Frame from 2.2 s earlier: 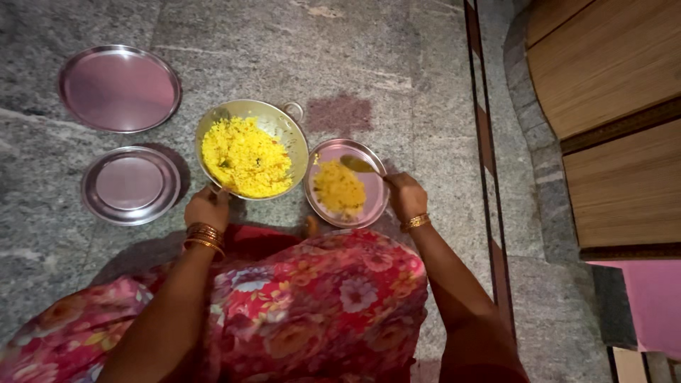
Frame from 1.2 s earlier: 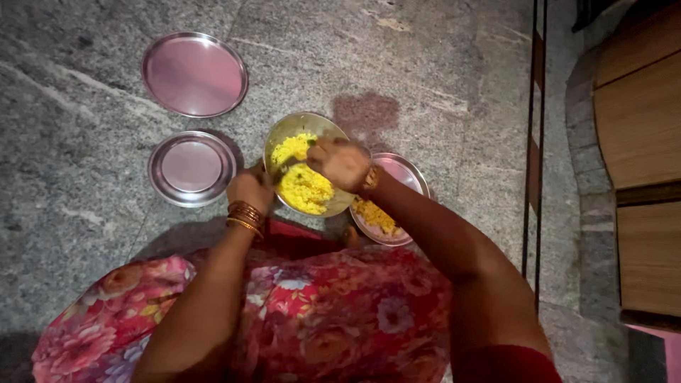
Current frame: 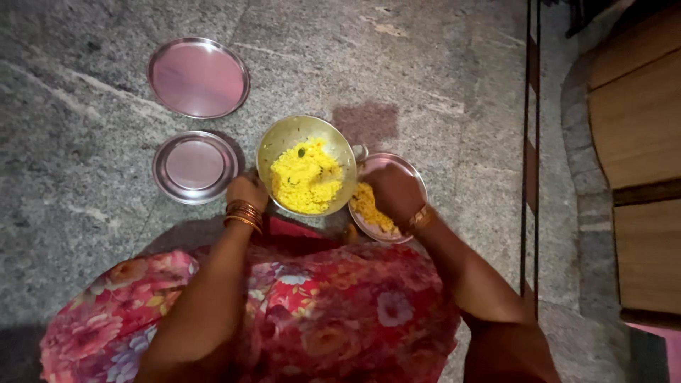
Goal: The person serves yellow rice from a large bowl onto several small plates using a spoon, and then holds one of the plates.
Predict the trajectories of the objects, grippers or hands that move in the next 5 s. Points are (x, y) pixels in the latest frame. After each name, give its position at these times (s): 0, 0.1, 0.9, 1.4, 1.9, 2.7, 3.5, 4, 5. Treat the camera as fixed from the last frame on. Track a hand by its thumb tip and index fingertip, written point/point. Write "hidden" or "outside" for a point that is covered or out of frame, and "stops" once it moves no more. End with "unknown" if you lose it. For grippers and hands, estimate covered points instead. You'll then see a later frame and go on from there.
metal two-handled rice bowl: (306, 166) (306, 165) (304, 165) (305, 161) (299, 154) (302, 141) (295, 129) (289, 133) (296, 132)
black-handled serving spoon: (354, 179) (345, 198) (342, 173) (340, 171) (356, 154) (326, 133) (244, 87) (298, 89) (322, 152)
left hand: (258, 177)/(258, 175) (258, 170)/(256, 183) (263, 181)/(257, 179) (261, 182)/(257, 183) (263, 186)/(263, 191) (274, 173)/(274, 178) (274, 172)/(267, 171) (268, 173)/(262, 173) (274, 170)/(268, 171)
right hand: (376, 187)/(361, 180) (366, 206)/(353, 198) (350, 179)/(345, 174) (343, 176)/(343, 166) (368, 166)/(368, 160) (339, 141)/(335, 134) (252, 91)/(249, 82) (308, 99)/(305, 91) (332, 158)/(333, 155)

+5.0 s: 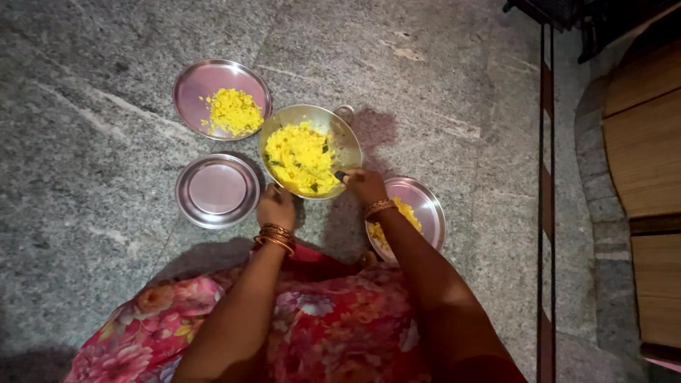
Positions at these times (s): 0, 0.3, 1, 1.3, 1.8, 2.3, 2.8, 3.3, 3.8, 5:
metal two-handled rice bowl: (311, 152) (310, 152) (311, 151) (315, 152) (317, 148) (314, 152) (314, 154) (312, 153) (317, 150) (323, 177)
black-handled serving spoon: (335, 172) (338, 170) (317, 126) (285, 110) (268, 83) (359, 147) (344, 183) (323, 135) (277, 89) (329, 199)
left hand: (288, 188)/(282, 189) (282, 188)/(283, 188) (284, 184)/(284, 184) (288, 182)/(285, 178) (288, 184)/(284, 177) (283, 187)/(278, 186) (287, 191)/(282, 189) (284, 188)/(282, 186) (292, 185)/(280, 176) (282, 199)/(275, 191)
right hand: (345, 178)/(346, 175) (349, 175)/(347, 169) (332, 133)/(329, 127) (291, 112)/(297, 108) (276, 96)/(271, 84) (371, 155)/(367, 149) (356, 187)/(355, 185) (338, 139)/(335, 138) (289, 107)/(284, 95) (342, 203)/(340, 201)

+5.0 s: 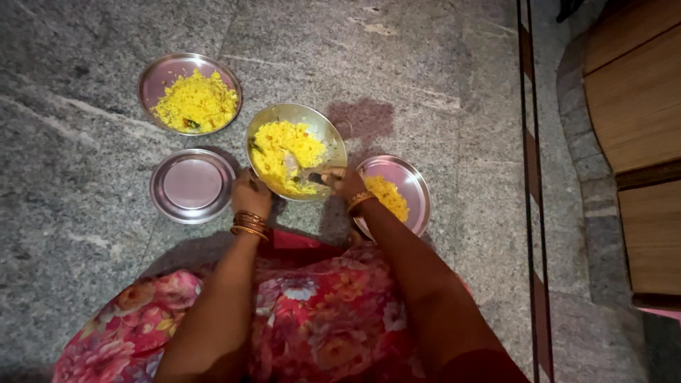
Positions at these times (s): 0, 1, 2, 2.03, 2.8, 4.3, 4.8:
metal two-handled rice bowl: (297, 152) (309, 145) (306, 146) (306, 145) (286, 101) stops
black-handled serving spoon: (310, 176) (391, 164) (439, 202) (438, 203) (274, 97) stops
round steel plate: (389, 199) (389, 199) (389, 199) (389, 199) (389, 199) (411, 145) (216, 178)
left hand: (260, 178)/(252, 171) (275, 180)/(271, 176) (272, 183)/(271, 181) (272, 183)/(271, 180) (269, 175)/(251, 162) (303, 177)/(311, 149) (184, 257)/(196, 191)
right hand: (322, 177)/(321, 176) (398, 179)/(392, 179) (442, 219)/(443, 213) (443, 218)/(442, 214) (357, 185)/(350, 177) (464, 192)/(459, 197) (343, 227)/(338, 238)

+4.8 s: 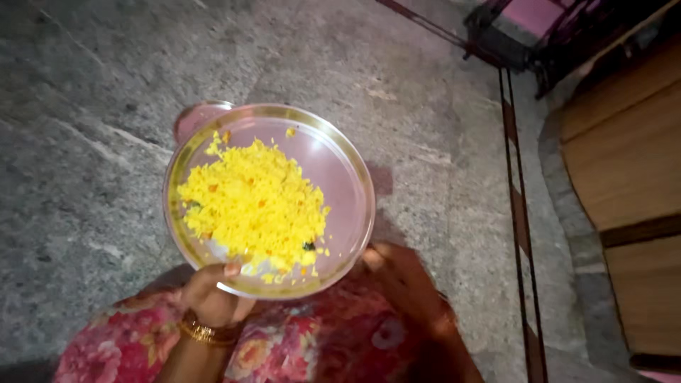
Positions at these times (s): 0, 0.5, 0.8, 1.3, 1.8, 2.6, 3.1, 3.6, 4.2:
round steel plate: (269, 201) (288, 227) (296, 231) (293, 231) (285, 228) (287, 226) (283, 226) (315, 233) (450, 234)
left hand: (230, 269)/(242, 212) (233, 295)/(243, 241) (243, 286)/(265, 249) (242, 285)/(260, 243) (241, 282)/(254, 236) (242, 287)/(254, 245) (233, 279)/(250, 248) (265, 276)/(287, 237) (335, 352)/(356, 326)
right hand: (369, 254)/(362, 265) (367, 245)/(363, 226) (306, 267)/(290, 246) (345, 244)/(330, 229) (316, 291)/(306, 271) (335, 251)/(333, 244) (334, 237)/(333, 230) (392, 231)/(374, 238) (469, 274)/(462, 280)

